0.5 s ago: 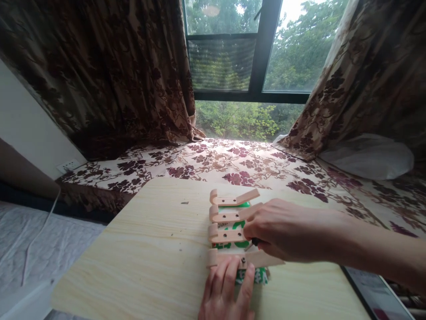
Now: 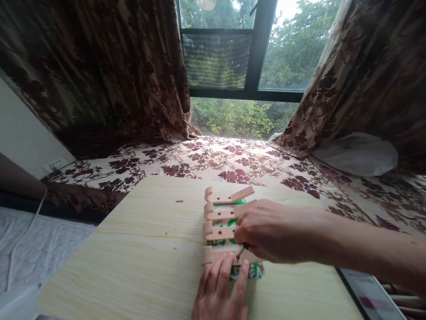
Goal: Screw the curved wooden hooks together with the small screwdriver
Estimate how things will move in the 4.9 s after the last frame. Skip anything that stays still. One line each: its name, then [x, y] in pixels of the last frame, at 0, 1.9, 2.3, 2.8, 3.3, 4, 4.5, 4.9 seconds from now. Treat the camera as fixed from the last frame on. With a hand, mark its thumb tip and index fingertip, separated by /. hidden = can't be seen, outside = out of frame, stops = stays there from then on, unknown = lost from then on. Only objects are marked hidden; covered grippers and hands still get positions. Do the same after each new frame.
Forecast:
right hand: [256, 243]/[257, 251] [242, 239]/[246, 244] [247, 239]/[251, 245] [246, 236]/[248, 242] [249, 235]/[253, 243] [249, 238]/[254, 246] [247, 236]/[253, 246] [248, 235]/[251, 244]

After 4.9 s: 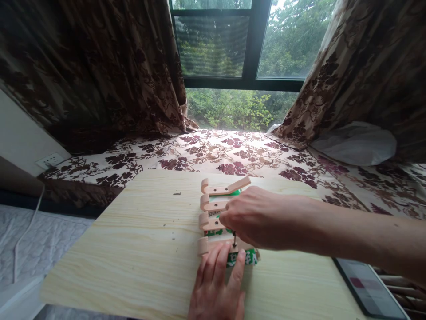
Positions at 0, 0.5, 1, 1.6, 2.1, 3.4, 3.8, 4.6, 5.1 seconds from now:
small black-handled screwdriver: [235, 234] [235, 234] [235, 230] [236, 234] [235, 232] [235, 234] [235, 236] [236, 235] [237, 224]

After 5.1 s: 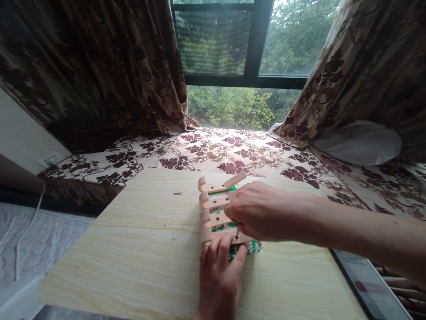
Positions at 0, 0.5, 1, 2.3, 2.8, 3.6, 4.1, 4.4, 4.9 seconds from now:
wooden hook rack with green printed base: [226, 218] [226, 218] [226, 218] [220, 208] stops
small black-handled screwdriver: [238, 226] [238, 226] [238, 228] [229, 200] [235, 201] stops
left hand: [235, 257]/[247, 248] [242, 269]/[246, 248] [241, 270]/[245, 247] [227, 240]/[239, 229] [229, 240]/[239, 229] [229, 243]/[240, 231] stops
right hand: [246, 222]/[248, 227] [245, 223]/[246, 226] [248, 220]/[247, 227] [224, 198]/[229, 200] [231, 200]/[234, 202] [228, 197]/[239, 200] stops

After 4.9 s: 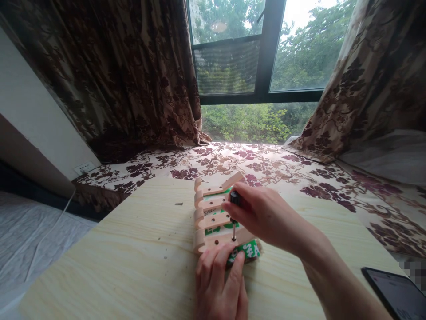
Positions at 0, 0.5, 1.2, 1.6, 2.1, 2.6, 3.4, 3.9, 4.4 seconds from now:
right hand: [226, 205]/[239, 212] [225, 211]/[237, 213] [226, 208]/[237, 214] [227, 209]/[238, 218] [227, 210]/[239, 216] [226, 207]/[239, 214] [227, 213]/[229, 216] [230, 210]/[230, 211] [226, 209]/[233, 216]

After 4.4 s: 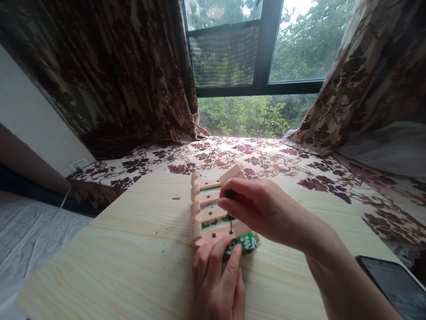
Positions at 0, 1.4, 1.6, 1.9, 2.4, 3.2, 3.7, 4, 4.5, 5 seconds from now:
right hand: [221, 203]/[229, 209] [223, 201]/[228, 204] [221, 199]/[231, 206] [220, 203]/[227, 207] [222, 202]/[228, 205] [226, 195]/[239, 203] [225, 196]/[235, 204] [226, 200]/[230, 208] [224, 200]/[229, 207] [224, 200]/[226, 206]

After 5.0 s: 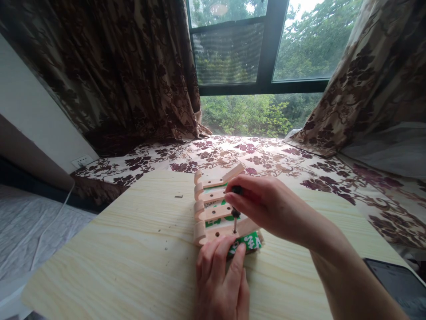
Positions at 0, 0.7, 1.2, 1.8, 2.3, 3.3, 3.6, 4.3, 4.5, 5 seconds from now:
small black-handled screwdriver: [236, 207] [237, 208] [237, 206] [225, 211] [223, 213] [225, 212] [227, 210] [225, 211] [228, 210] [230, 210]
left hand: [234, 267]/[246, 247] [235, 265]/[245, 247] [233, 265]/[245, 248] [209, 250]/[224, 246] [214, 259]/[225, 245] [214, 265]/[225, 239] [215, 270]/[228, 240] stops
right hand: [230, 199]/[231, 205] [230, 201]/[233, 208] [230, 195]/[240, 204] [221, 206]/[230, 213] [218, 198]/[224, 208] [223, 209]/[225, 212] [223, 203]/[228, 207] [224, 207]/[228, 213] [224, 205]/[229, 207] [226, 205]/[232, 207]

